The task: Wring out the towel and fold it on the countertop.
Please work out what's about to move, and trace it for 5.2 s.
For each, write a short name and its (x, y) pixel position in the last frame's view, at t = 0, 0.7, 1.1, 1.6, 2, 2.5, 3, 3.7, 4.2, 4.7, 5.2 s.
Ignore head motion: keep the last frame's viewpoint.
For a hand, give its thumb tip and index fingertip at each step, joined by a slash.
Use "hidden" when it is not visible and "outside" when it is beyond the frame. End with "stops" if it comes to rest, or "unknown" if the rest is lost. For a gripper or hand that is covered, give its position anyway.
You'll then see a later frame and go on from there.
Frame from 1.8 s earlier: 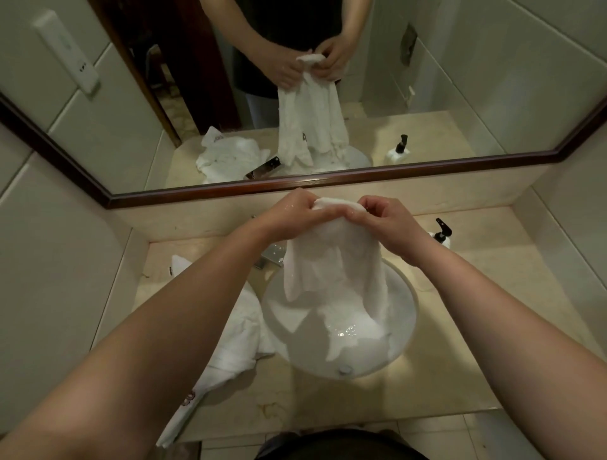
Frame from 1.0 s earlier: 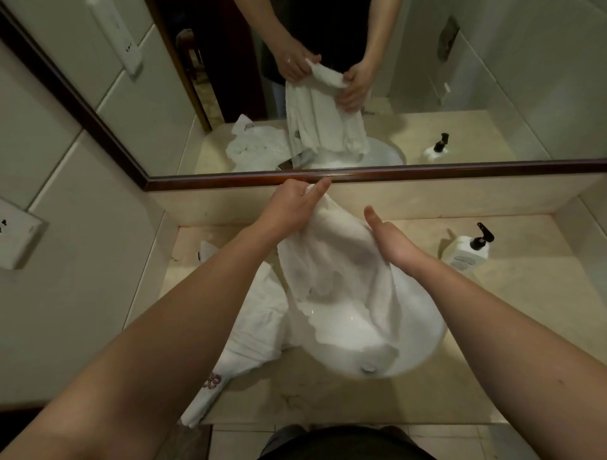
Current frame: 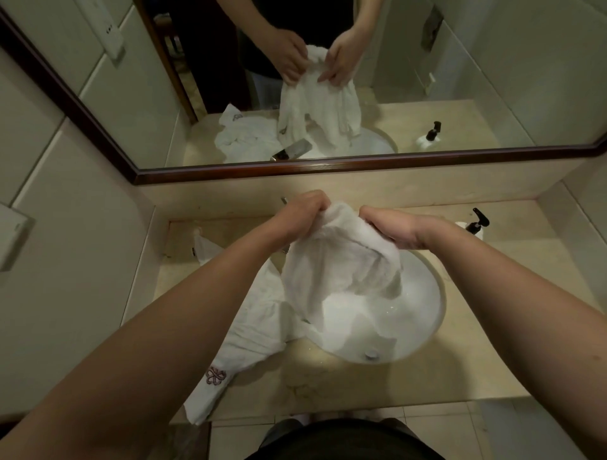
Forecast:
wet white towel: (339, 254) (338, 259) (339, 265) (349, 253) (351, 242) (382, 240) (410, 233) (451, 213) (423, 227) (418, 230) (410, 247)
left hand: (318, 203)/(330, 216) (348, 199)/(336, 237) (344, 216)/(342, 230) (351, 199)/(351, 217) (369, 217)/(358, 227) (386, 242)/(381, 229) (406, 239)/(401, 226) (469, 167)/(467, 184) (399, 168)/(389, 182) (382, 176)/(398, 181) (399, 187)/(398, 198)
right hand: (356, 220)/(359, 238) (347, 216)/(344, 231) (359, 234)/(357, 248) (352, 231)/(347, 240) (364, 225)/(353, 219) (381, 182)/(369, 218) (418, 188)/(411, 220) (468, 152)/(442, 192) (413, 210)/(402, 209) (418, 213)/(402, 222) (415, 197)/(383, 231)

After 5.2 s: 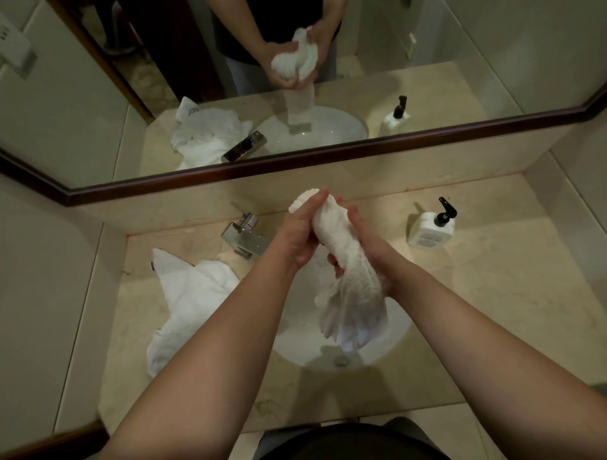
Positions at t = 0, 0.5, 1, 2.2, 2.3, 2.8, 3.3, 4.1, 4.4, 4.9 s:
wet white towel: (349, 261) (333, 272) (341, 265) (332, 260) (335, 258) (321, 262) (326, 279) (318, 274) (316, 280) (321, 270)
left hand: (332, 192)/(337, 203) (333, 219)/(321, 230) (331, 193)/(337, 200) (311, 190)/(331, 185) (319, 191)/(330, 178) (318, 219)/(314, 215) (308, 226)/(305, 231) (309, 208)/(314, 200) (307, 232)/(313, 220) (309, 217)/(331, 225)
right hand: (346, 205)/(320, 244) (319, 236)/(321, 257) (332, 220)/(318, 248) (316, 224)/(307, 252) (321, 213)/(305, 244) (329, 233)/(315, 238) (302, 241)/(312, 271) (314, 229)/(307, 269) (315, 241)/(322, 277) (320, 238)/(320, 264)

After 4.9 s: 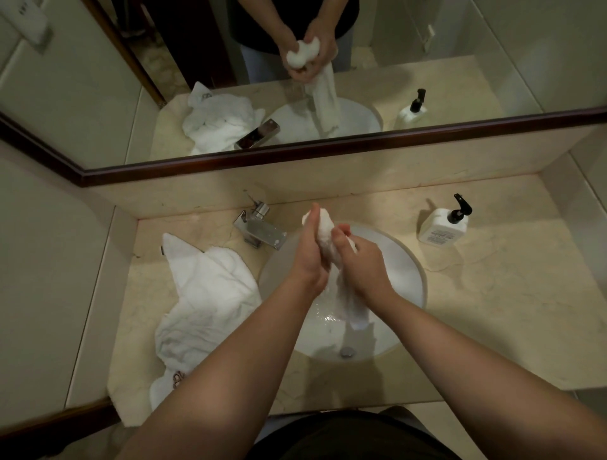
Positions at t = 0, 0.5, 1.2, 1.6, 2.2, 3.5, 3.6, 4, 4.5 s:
wet white towel: (335, 261) (348, 253) (332, 236) (337, 228) (334, 242) (319, 234) (319, 240) (313, 256) (309, 237)
left hand: (326, 207)/(347, 216) (348, 198)/(364, 216) (312, 190)/(318, 206) (329, 193)/(336, 194) (330, 211)/(327, 220) (318, 199)/(314, 212) (318, 206)/(314, 217) (312, 226)/(309, 239) (334, 225)/(348, 238)
right hand: (335, 229)/(334, 255) (348, 184)/(341, 217) (325, 255)/(321, 248) (348, 236)/(326, 251) (346, 224)/(343, 244) (330, 213)/(319, 255) (330, 219)/(318, 256) (323, 237)/(310, 267) (333, 223)/(322, 240)

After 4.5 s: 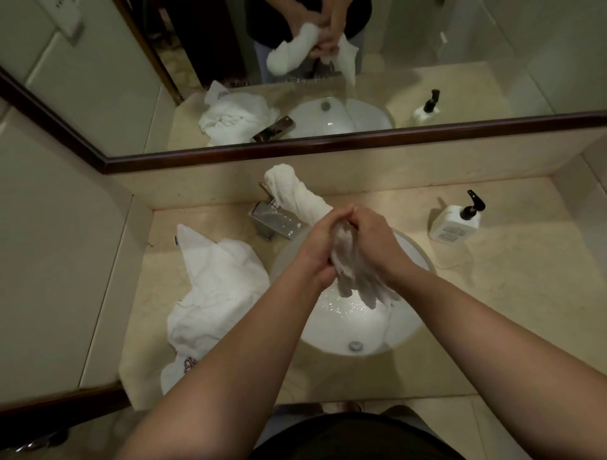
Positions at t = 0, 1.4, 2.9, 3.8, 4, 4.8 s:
wet white towel: (327, 223) (307, 227) (310, 230) (316, 232) (316, 235) (316, 225)
left hand: (353, 211)/(367, 223) (296, 205)/(308, 210) (305, 204)/(296, 212) (318, 206)/(315, 217) (320, 222)/(316, 226) (302, 190)/(318, 191)
right hand: (351, 210)/(340, 227) (315, 247)/(311, 254) (310, 250)/(313, 251) (333, 217)/(329, 254) (333, 235)/(329, 252) (318, 217)/(318, 254)

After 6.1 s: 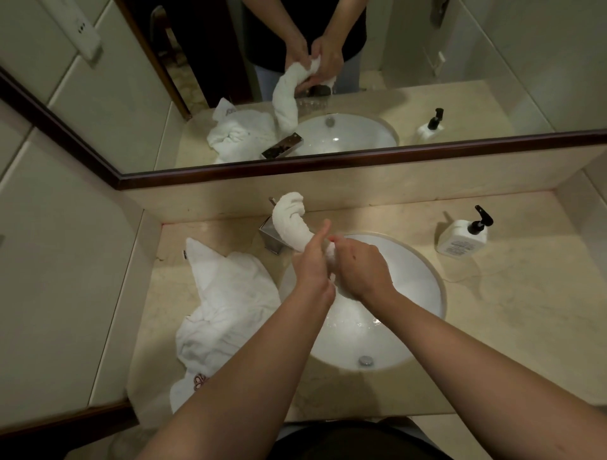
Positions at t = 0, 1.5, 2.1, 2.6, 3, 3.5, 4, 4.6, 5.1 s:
wet white towel: (303, 237) (344, 248) (329, 244) (324, 245) (351, 250) (326, 242) (318, 249) (360, 244) (325, 232)
left hand: (332, 223)/(328, 239) (337, 238)/(341, 243) (343, 236)/(343, 243) (345, 242)/(343, 246) (346, 228)/(354, 227) (345, 230)/(345, 245) (345, 245)/(345, 254) (364, 220)/(362, 226) (344, 218)/(343, 233)
right hand: (338, 234)/(330, 252) (365, 247)/(359, 279) (366, 233)/(351, 283) (344, 259)/(354, 289) (358, 242)/(361, 288) (361, 242)/(341, 289) (354, 251)/(355, 298) (375, 239)/(372, 283) (362, 238)/(357, 284)

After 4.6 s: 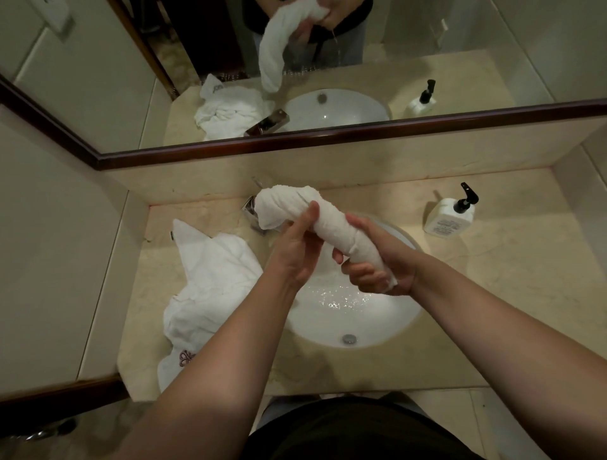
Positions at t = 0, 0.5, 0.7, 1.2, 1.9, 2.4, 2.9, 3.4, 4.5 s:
wet white towel: (327, 221) (294, 209) (291, 209) (295, 213) (342, 228) (364, 217) (371, 231) (454, 309) outside
left hand: (329, 196)/(332, 203) (317, 196)/(313, 210) (317, 200)/(312, 211) (324, 202)/(324, 214) (326, 189)/(335, 201) (346, 189)/(369, 207) (369, 194)/(365, 207) (465, 241)/(449, 259) outside
right hand: (343, 216)/(339, 261) (331, 215)/(326, 262) (330, 217)/(330, 263) (333, 224)/(335, 266) (383, 207)/(364, 230) (384, 171)/(371, 180) (370, 224)/(384, 203) (473, 286)/(497, 271) outside

